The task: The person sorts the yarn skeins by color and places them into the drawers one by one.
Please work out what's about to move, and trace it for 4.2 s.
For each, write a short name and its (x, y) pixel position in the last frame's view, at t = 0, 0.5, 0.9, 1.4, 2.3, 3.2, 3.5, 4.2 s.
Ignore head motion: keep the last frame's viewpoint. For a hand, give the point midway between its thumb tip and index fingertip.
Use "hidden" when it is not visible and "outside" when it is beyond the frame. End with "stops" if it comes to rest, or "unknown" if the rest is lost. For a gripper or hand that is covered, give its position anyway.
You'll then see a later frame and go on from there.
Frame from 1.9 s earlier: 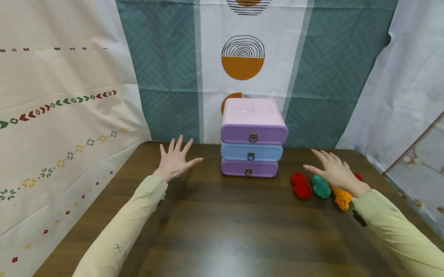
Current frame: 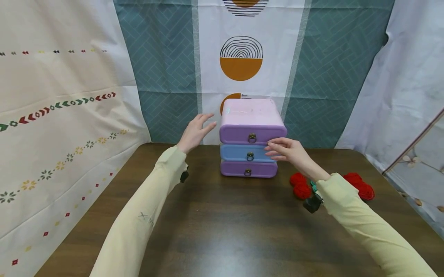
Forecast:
purple top drawer with ring pull: (253, 135) (253, 135) (253, 135) (253, 135) (254, 140) (254, 150) stops
left hand: (213, 118) (223, 116) stops
right hand: (268, 144) (260, 142) (259, 142) (252, 143) (252, 149) (253, 161) (253, 166) (259, 174)

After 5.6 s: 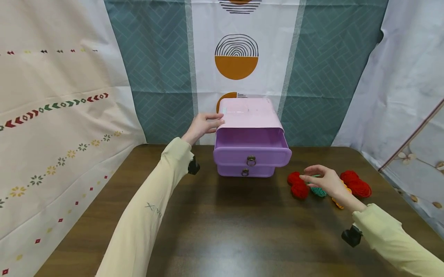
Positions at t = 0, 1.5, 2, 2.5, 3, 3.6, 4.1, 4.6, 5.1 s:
small red yarn skein: (298, 185) (297, 182) (308, 155) (299, 126) (267, 131) (257, 140) (251, 142) stops
right hand: (303, 174) (302, 182) (315, 154) (308, 125) (275, 127) (263, 134) (256, 138) (258, 133) (261, 128)

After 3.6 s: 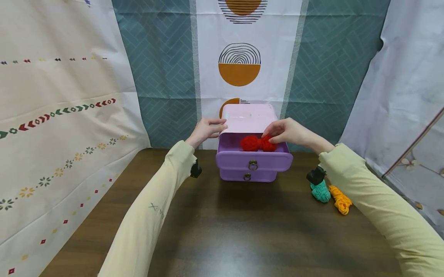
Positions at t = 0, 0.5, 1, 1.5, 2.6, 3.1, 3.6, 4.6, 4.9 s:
purple top drawer with ring pull: (254, 158) (254, 158) (254, 158) (254, 158) (254, 158) (254, 158) (253, 158) (253, 146) (252, 142)
right hand: (265, 139) (258, 142) (260, 137) (262, 133) (264, 157) (259, 169) (256, 172) (251, 153) (250, 148)

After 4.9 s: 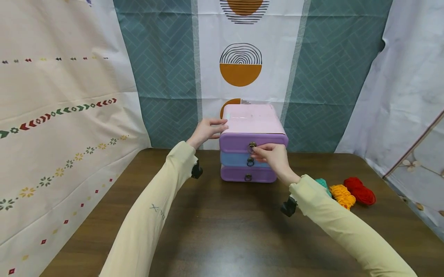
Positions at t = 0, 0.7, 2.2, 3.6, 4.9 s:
purple bottom drawer with ring pull: (248, 175) (248, 175) (248, 175) (249, 176) (251, 194)
right hand: (252, 149) (251, 146) (252, 179) (249, 183) (250, 206)

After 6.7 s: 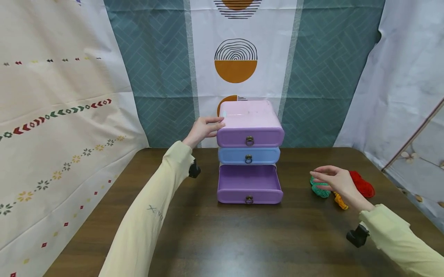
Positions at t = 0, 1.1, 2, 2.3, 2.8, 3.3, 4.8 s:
teal yarn skein: (320, 186) (318, 185) (297, 167) (283, 166) (264, 169) (248, 179) (248, 181)
right hand: (312, 173) (321, 186) (304, 166) (291, 163) (271, 166) (254, 174) (259, 173)

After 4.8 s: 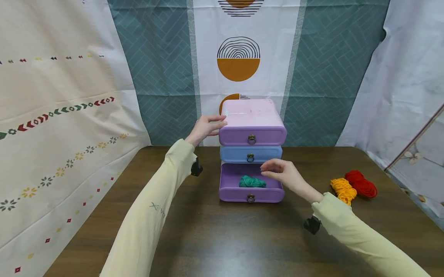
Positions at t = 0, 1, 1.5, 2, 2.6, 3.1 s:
purple bottom drawer with ring pull: (251, 191) (251, 191) (251, 192) (251, 190) (250, 178) (250, 173)
right hand: (261, 171) (255, 200) (251, 204) (250, 201) (248, 186) (249, 179)

